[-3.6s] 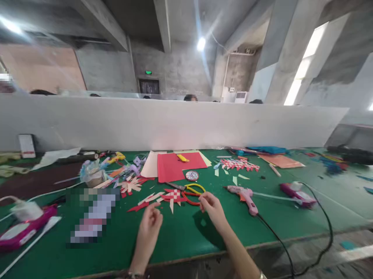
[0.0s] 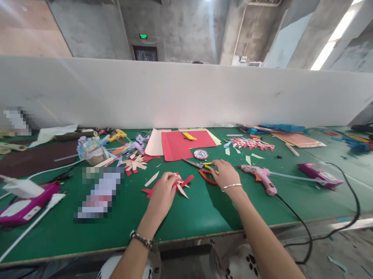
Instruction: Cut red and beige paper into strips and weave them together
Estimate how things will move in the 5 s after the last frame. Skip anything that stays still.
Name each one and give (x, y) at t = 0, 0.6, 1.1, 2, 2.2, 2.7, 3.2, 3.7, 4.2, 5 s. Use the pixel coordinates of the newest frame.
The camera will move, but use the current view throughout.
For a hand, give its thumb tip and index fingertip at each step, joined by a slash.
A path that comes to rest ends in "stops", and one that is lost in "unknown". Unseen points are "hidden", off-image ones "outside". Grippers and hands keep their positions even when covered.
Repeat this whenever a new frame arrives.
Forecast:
red and beige woven paper fish: (178, 182) (187, 164) (189, 169) (198, 160) (200, 166) stops
red paper strip: hidden (186, 194) (186, 194) (186, 194) (186, 194) (185, 186) (184, 182) (191, 174) (190, 175) (186, 190)
beige paper strip: hidden (173, 188) (171, 194) (173, 188) (175, 184) (174, 176) (167, 168) (143, 162) (131, 164) (105, 170)
left hand: (175, 184)/(181, 182) (179, 182)/(185, 184) (179, 176)/(179, 172) (174, 181)/(172, 181) (175, 191)/(172, 189) (171, 181)/(169, 189) (163, 176)/(166, 182) (139, 171)/(143, 180) (163, 176)/(157, 166) (177, 185)/(179, 182)
right hand: (212, 169)/(211, 167) (190, 175)/(188, 178) (195, 179)/(190, 189) (210, 166)/(209, 166) (202, 174)/(202, 168) (186, 192)/(186, 194) (190, 182)/(187, 189) (198, 176)/(195, 182) (194, 179)/(196, 184) (194, 187)/(193, 191)

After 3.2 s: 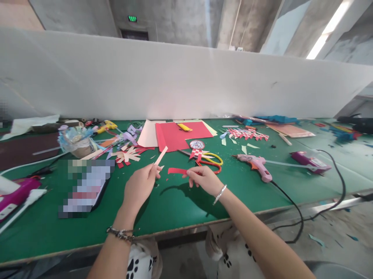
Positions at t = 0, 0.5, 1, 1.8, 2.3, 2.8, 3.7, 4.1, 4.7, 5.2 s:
red and beige woven paper fish: (198, 155) (198, 155) (198, 155) (198, 155) (198, 155) (198, 155) (198, 154) (196, 156) (177, 160) (184, 164)
red paper strip: (180, 171) (187, 163) (186, 163) (182, 178) (176, 178) (142, 179) stops
beige paper strip: (160, 157) (133, 151) (119, 153) (85, 158) stops
left hand: (156, 166)/(160, 173) (130, 162)/(135, 171) (156, 166)/(150, 156) (172, 175)/(174, 172) (165, 172)/(167, 174) (134, 175)/(121, 166) (133, 181)/(121, 158) (191, 176)/(190, 170) (179, 165)/(181, 167) (181, 172)/(184, 173)
right hand: (186, 171)/(183, 180) (194, 165)/(191, 172) (190, 169)/(193, 174) (190, 177)/(189, 181) (187, 178)/(188, 181) (188, 178)/(186, 181) (202, 164)/(201, 151) (199, 164)/(198, 161) (182, 183)/(173, 180) (189, 171)/(189, 173)

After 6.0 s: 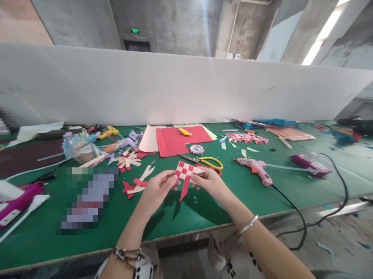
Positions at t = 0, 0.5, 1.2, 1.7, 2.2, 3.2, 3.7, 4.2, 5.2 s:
red and beige woven paper fish: (185, 170) (180, 173) (180, 173) (183, 174) (185, 176) (184, 176) (184, 176) (183, 178) (183, 181)
pink hot glue gun: (256, 167) (252, 164) (256, 162) (239, 151) (214, 161) (212, 161) (212, 161) (255, 155) (254, 166)
left hand: (177, 174)/(180, 173) (179, 177)/(180, 177) (177, 174)/(179, 180) (181, 174)/(183, 179) (183, 175)/(185, 179) (179, 176)/(182, 179) (180, 176)/(183, 179) (179, 176)/(181, 184) (180, 176)/(180, 186)
right hand: (189, 175)/(189, 178) (248, 170)/(254, 174) (261, 172)/(263, 166) (230, 165)/(241, 162) (215, 175)/(219, 163) (216, 175)/(218, 163) (213, 175)/(217, 162) (247, 165)/(256, 164) (205, 153)/(203, 154)

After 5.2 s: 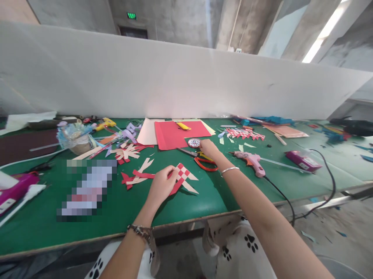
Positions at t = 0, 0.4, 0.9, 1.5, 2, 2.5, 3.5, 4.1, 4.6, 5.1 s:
red and beige woven paper fish: (182, 173) (183, 181) (184, 184) stops
small googly eye: hidden (198, 154) (190, 168) (187, 168) (187, 170) (180, 166) (172, 161) (187, 171) (183, 178) (185, 177)
left hand: (179, 168)/(178, 178) (180, 177)/(178, 187) (189, 170)/(190, 174) (188, 171)/(190, 170) (186, 176)/(191, 173) (168, 173)/(176, 169) (170, 176)/(170, 174) (173, 177)/(172, 175) (173, 177)/(172, 176) (175, 180)/(174, 176)
right hand: (204, 148)/(201, 149) (204, 155)/(199, 157) (194, 170)/(190, 171) (191, 172)/(185, 173) (191, 173)/(187, 174) (189, 174)/(187, 176) (173, 163)/(171, 164) (190, 172)/(188, 173) (186, 177)/(183, 180) (188, 178)/(186, 180)

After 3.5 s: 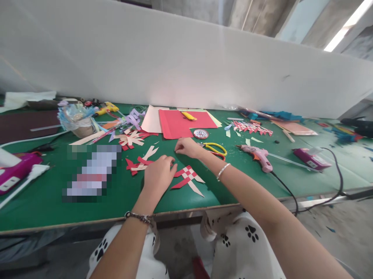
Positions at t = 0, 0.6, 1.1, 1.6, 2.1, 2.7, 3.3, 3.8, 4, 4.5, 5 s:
red and beige woven paper fish: (188, 174) (188, 174) (188, 174) (188, 174) (187, 174) (187, 174) (188, 172) (189, 162) (191, 158) (194, 155) (191, 155)
small googly eye: (176, 150) (192, 161) (188, 167) (189, 167) (188, 168) (189, 168) (188, 167) (188, 158) (186, 152) (191, 149) (189, 150)
left hand: (174, 164)/(174, 163) (178, 165)/(177, 164) (178, 166)/(177, 165) (180, 169)/(179, 165) (182, 171)/(179, 167) (182, 171)/(179, 168) (184, 173)/(180, 171) (188, 167)/(182, 169) (190, 163)/(186, 162) (158, 150)/(156, 145) unknown
right hand: (177, 152)/(175, 153) (195, 162)/(193, 163) (191, 167)/(187, 170) (193, 167)/(191, 170) (192, 168)/(189, 171) (193, 169)/(188, 171) (198, 162)/(190, 161) (202, 156)/(198, 162) (198, 161)/(196, 167) (199, 159)/(200, 168) (198, 159)/(199, 168)

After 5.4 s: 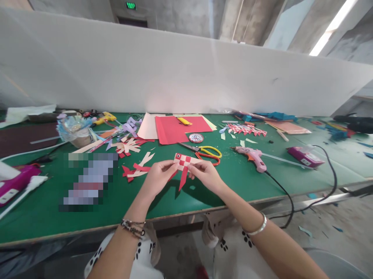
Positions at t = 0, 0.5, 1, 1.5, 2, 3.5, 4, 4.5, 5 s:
red and beige woven paper fish: (182, 163) (191, 172) (190, 174) (190, 174) (190, 174) (185, 161) (186, 158) (182, 158) (168, 149)
small googly eye: (178, 157) (190, 165) hidden hidden hidden (179, 156) (180, 159) (175, 158) (160, 148)
left hand: (181, 163)/(183, 164) (188, 171)/(189, 177) (188, 172)/(188, 180) (187, 172)/(189, 179) (187, 172)/(187, 180) (184, 161)/(181, 162) (190, 162)/(189, 160) (188, 161)/(186, 161) (172, 153)/(170, 153)
right hand: (189, 165)/(186, 169) (193, 166)/(190, 167) (191, 168)/(191, 169) (191, 169)/(191, 169) (190, 168)/(190, 169) (194, 160)/(193, 157) (191, 161)/(191, 165) stops

